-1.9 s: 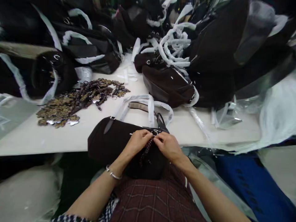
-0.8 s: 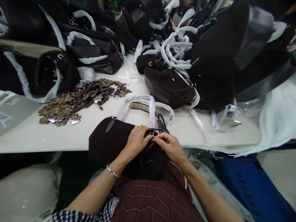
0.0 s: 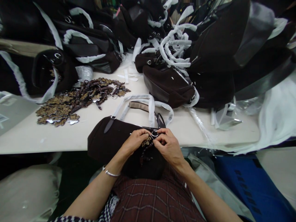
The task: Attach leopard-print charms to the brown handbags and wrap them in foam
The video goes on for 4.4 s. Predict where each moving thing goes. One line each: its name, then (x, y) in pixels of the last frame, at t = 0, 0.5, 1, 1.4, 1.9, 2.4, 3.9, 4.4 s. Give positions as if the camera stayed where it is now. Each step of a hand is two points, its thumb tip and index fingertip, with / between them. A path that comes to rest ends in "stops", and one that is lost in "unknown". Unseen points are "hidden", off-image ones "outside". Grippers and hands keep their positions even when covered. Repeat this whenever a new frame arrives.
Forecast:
left hand: (150, 136)/(152, 137) (150, 133)/(148, 137) (147, 131)/(147, 133) (143, 126)/(144, 127) (151, 132)/(153, 133) (148, 132)/(151, 129) unknown
right hand: (156, 140)/(156, 144) (154, 138)/(153, 141) (157, 140)/(155, 133) (165, 145)/(166, 149) (159, 130)/(158, 129) (158, 131)/(154, 131) unknown

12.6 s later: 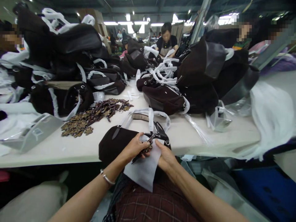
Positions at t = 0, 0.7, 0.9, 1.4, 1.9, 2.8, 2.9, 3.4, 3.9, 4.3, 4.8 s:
leopard-print charm with braided cord: (146, 149) (146, 149) (149, 152) (147, 160) (147, 159) (138, 159) (137, 159) hidden hidden hidden hidden
white foam sheet: (144, 166) (143, 166) (145, 171) (146, 169) (145, 167) (139, 166) (138, 166) (138, 161) (138, 158) (145, 144) (148, 144)
left hand: (152, 143)/(144, 133) (144, 142)/(141, 142) (146, 145)/(147, 146) (148, 146)/(150, 147) (153, 144)/(149, 146) (151, 145)/(149, 145) (150, 145)/(150, 143) (145, 147)/(147, 141) (145, 143)/(145, 138) (147, 146)/(144, 148) (147, 147)/(145, 147)
right hand: (154, 139)/(152, 141) (151, 142)/(152, 139) (151, 142)/(153, 140) (151, 144)/(155, 143) (152, 143)/(154, 143) (149, 145)/(148, 145) (148, 144)/(148, 145) (149, 141)/(150, 140) (148, 139)/(151, 136) (150, 143)/(148, 139) (152, 145)/(146, 140)

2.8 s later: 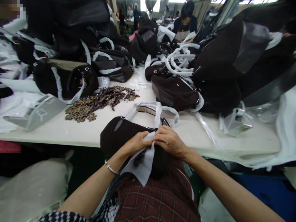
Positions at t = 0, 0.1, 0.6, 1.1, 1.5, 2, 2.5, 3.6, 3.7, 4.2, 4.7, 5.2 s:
white foam sheet: (141, 162) (140, 162) (140, 156) (140, 154) (150, 139) (152, 141) (152, 141) (149, 147) (148, 148) (147, 150) (149, 150) (152, 145)
piece of clear tape: hidden hidden hidden hidden hidden hidden hidden hidden hidden hidden (244, 136) (177, 145)
left hand: (156, 142)/(154, 141) (155, 142)/(155, 139) (149, 143)/(152, 137) (150, 140)/(150, 133) (151, 142)/(148, 143) (151, 143)/(149, 142) (153, 146)/(150, 145) (152, 140)/(150, 145) (153, 140)/(150, 145) (156, 141)/(151, 145) (155, 141)/(151, 145) (153, 141)/(152, 145)
right hand: (154, 141)/(153, 142) (153, 141)/(153, 141) (154, 137)/(155, 136) (153, 135)/(156, 132) (155, 139)/(153, 135) (156, 142)/(152, 136) (156, 141)/(155, 140) (246, 122)/(243, 120) (262, 125)/(259, 124) (251, 118)/(249, 121) (251, 129)/(248, 132) (182, 141)/(181, 138)

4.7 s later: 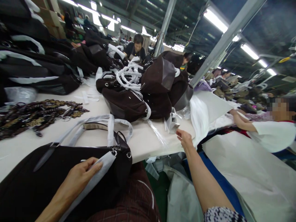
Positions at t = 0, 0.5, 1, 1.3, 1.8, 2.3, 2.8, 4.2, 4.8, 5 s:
white foam sheet: (95, 178) (100, 169) (93, 171) (92, 172) (94, 172) (93, 178) (91, 179) (96, 172) (90, 185) (84, 200)
piece of clear tape: (177, 132) (126, 158) (95, 166) (91, 167) (98, 165) hidden hidden hidden hidden hidden
left hand: (103, 162)/(101, 168) (100, 164)/(100, 168) (98, 164)/(99, 167) (98, 164)/(99, 167) (97, 165)/(99, 166) (95, 166)/(97, 169) (97, 167)/(97, 171) (100, 168)/(100, 169) (98, 168)/(100, 170) (97, 172)/(100, 173)
right hand: (179, 126)/(179, 128) (129, 153)/(130, 150) (94, 165)/(96, 161) (90, 167)/(93, 163) (100, 166)/(99, 161) (104, 163)/(100, 159) (109, 153)/(98, 160) (101, 172)/(97, 161) (102, 163)/(97, 150) (104, 170)/(97, 164)

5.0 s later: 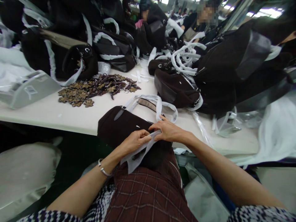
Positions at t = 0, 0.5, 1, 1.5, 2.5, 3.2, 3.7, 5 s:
white foam sheet: (140, 152) (135, 156) (130, 154) (133, 146) hidden hidden (143, 145) (139, 151)
piece of clear tape: hidden hidden hidden hidden hidden (242, 122) hidden (141, 154)
left hand: (151, 138)/(150, 139) (139, 149)/(140, 151) (134, 148)/(137, 147) (131, 147)/(129, 147) unknown
right hand: (154, 139)/(149, 132) (151, 152)/(141, 143) (137, 145)/(136, 143) (138, 143)/(135, 141) unknown

